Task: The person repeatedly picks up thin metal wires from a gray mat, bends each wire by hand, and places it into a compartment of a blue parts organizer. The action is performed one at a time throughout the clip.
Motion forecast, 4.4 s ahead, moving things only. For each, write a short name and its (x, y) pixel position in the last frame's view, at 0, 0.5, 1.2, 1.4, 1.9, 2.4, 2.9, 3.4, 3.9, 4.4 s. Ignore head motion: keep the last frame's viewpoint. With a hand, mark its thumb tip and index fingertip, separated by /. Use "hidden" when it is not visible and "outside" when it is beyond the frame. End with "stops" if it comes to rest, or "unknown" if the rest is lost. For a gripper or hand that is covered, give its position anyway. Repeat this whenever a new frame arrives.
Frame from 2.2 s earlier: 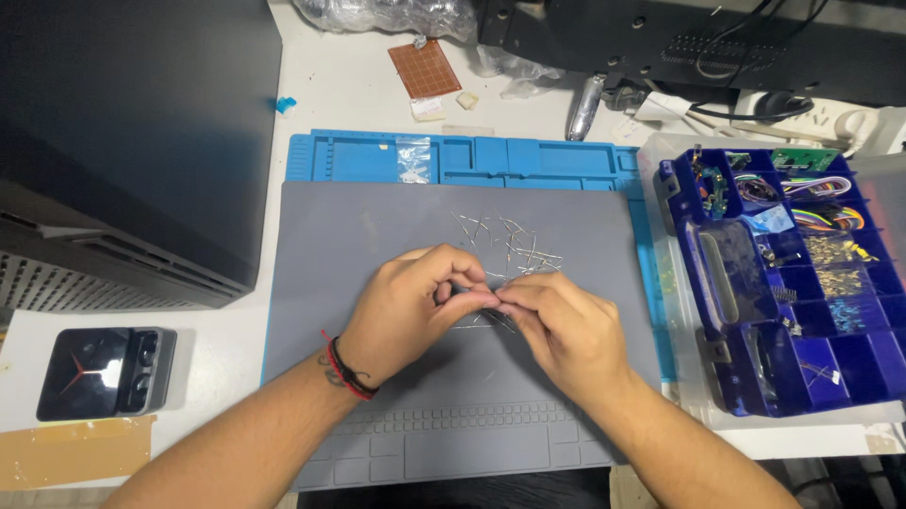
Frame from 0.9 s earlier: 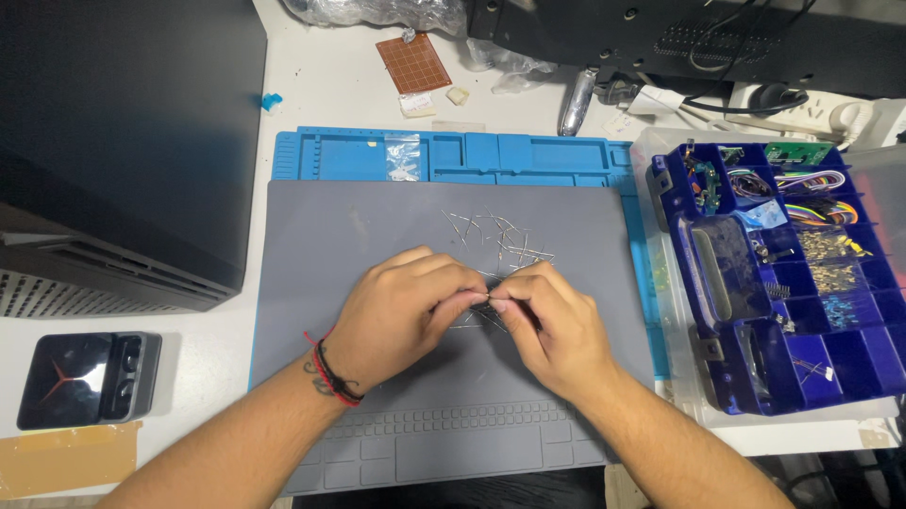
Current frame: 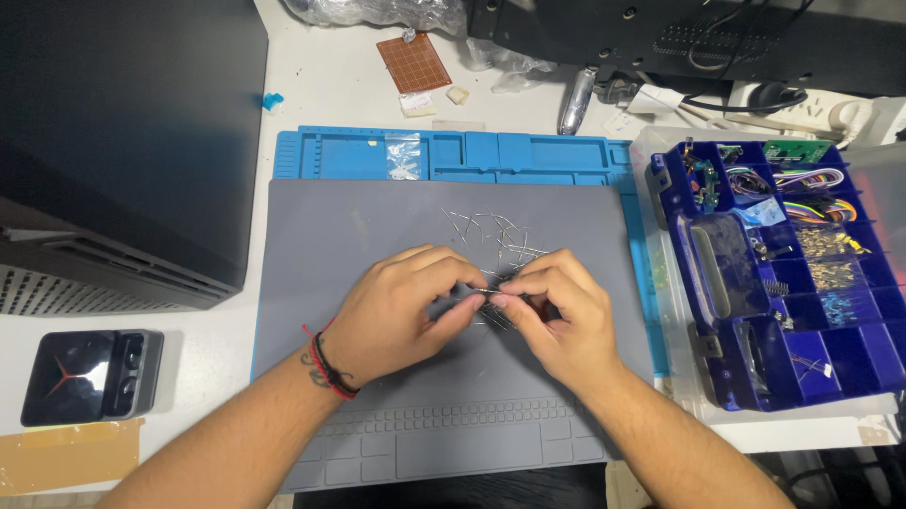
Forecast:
thin metal wire: (490, 291) (494, 299) (854, 225) (841, 230) hidden hidden hidden hidden hidden hidden
thin metal wire: hidden hidden hidden hidden hidden hidden (484, 296) (499, 275) (505, 262) (501, 269)
left hand: (477, 299)/(483, 291) (479, 296)/(488, 295) (474, 284)/(475, 280) (477, 287)/(476, 286) (451, 262)/(465, 247) (445, 275)/(466, 264) (480, 309)/(485, 280) (495, 285)/(499, 281) (499, 264)/(508, 262) (495, 277)/(509, 275)
right hand: (497, 293)/(502, 288) (496, 294)/(501, 295) (885, 231)/(875, 221) (866, 235)/(861, 229) (695, 276)/(706, 236) (512, 311)/(510, 293) (497, 297)/(495, 294) (507, 276)/(505, 274) (508, 269)/(511, 262) (507, 267)/(511, 262)

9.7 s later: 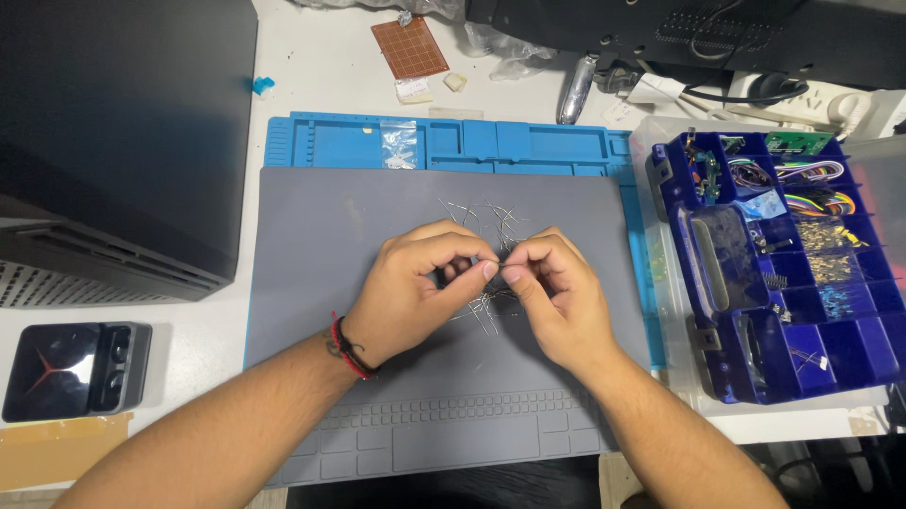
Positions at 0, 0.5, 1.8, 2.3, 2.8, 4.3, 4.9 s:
thin metal wire: (501, 264) (504, 261) (504, 263) (502, 264) (502, 267) (503, 268) (522, 248)
left hand: (490, 267)/(497, 265) (486, 261)/(491, 260) (494, 269)/(502, 270) (491, 271)/(500, 269) (489, 272)/(497, 277) (490, 266)/(502, 269) (488, 295)/(483, 279)
right hand: (505, 266)/(506, 266) (514, 263)/(518, 259) (506, 263)/(508, 257) (503, 265)/(506, 261) (503, 267)/(505, 266) (506, 268)/(507, 269) (545, 250)/(530, 258)

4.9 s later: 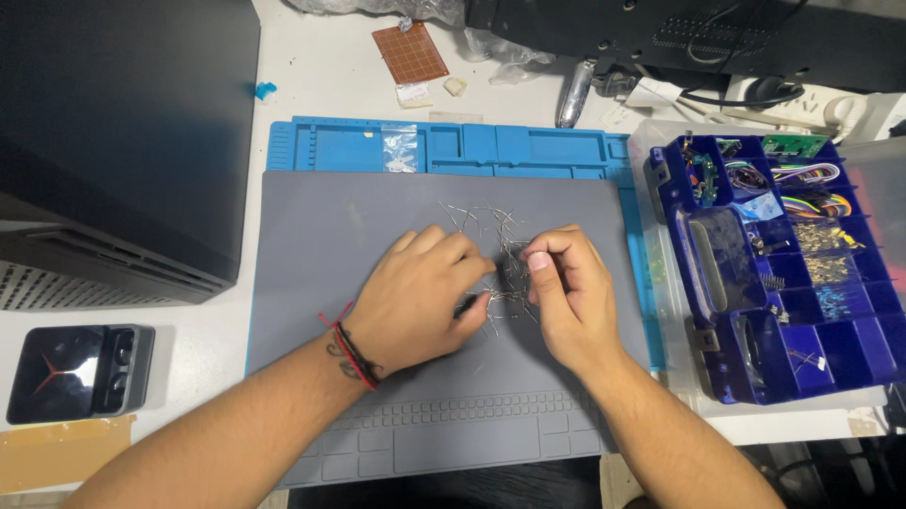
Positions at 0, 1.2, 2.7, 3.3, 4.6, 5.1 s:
thin metal wire: (521, 250) (550, 245) (839, 263) hidden hidden hidden
left hand: (488, 297)/(483, 280) (473, 276)/(488, 267) (484, 278)/(478, 279) (486, 278)/(490, 275) (491, 267)/(500, 264) (487, 268)/(493, 268)
right hand: (544, 252)/(529, 260) (573, 245)/(571, 243) (857, 265)/(859, 259) (701, 321)/(705, 292) (511, 268)/(514, 265) (521, 268)/(525, 266)

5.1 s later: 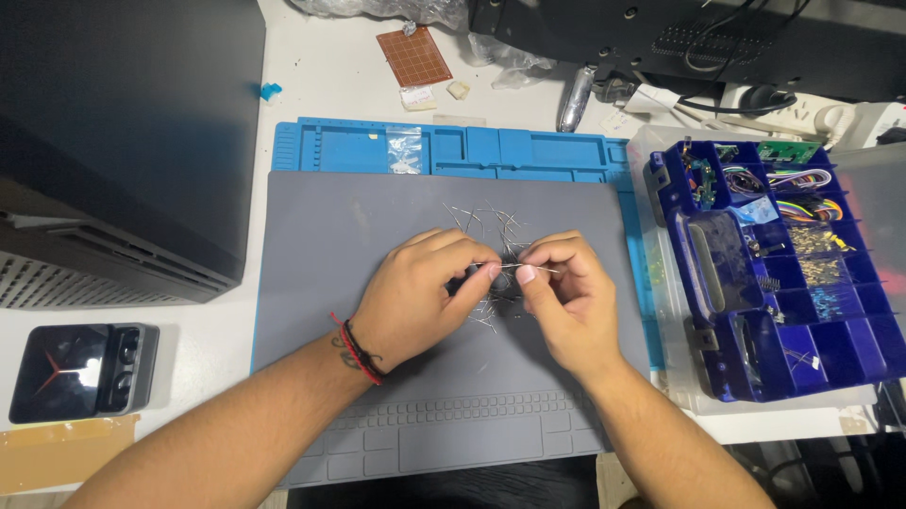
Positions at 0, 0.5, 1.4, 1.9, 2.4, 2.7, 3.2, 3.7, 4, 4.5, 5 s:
right hand: (526, 268)/(530, 266) (514, 270)/(520, 263) (515, 275)/(516, 275) (510, 276)/(510, 280) (518, 270)/(519, 260) (514, 274)/(515, 266) (512, 273)/(514, 267) (517, 268)/(518, 262) (513, 275)/(519, 265) (513, 273)/(513, 266) (514, 272)/(514, 272)

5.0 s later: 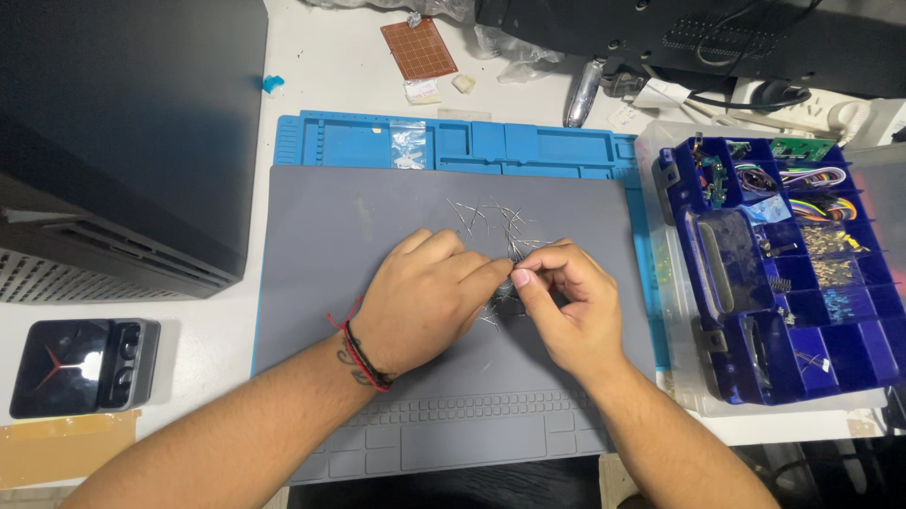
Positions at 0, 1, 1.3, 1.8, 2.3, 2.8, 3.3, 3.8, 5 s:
thin metal wire: (514, 264) (509, 263) (512, 263) (511, 265) (511, 268) (512, 274) (514, 272) (539, 243) hidden
left hand: (491, 278)/(509, 269) (489, 283)/(506, 270) (493, 279)/(508, 267) (494, 280)/(508, 268) (498, 280)/(512, 279) (500, 281)/(512, 282) (500, 279)/(519, 276) (494, 290)/(507, 254) (492, 271)/(475, 279)
right hand: (521, 270)/(521, 270) (517, 270)/(514, 275) (522, 267)/(519, 269) (520, 270)/(522, 262) (518, 272)/(519, 266) (519, 273)/(518, 269) (517, 274)/(518, 267) (563, 247)/(564, 242) (750, 277)/(739, 264)

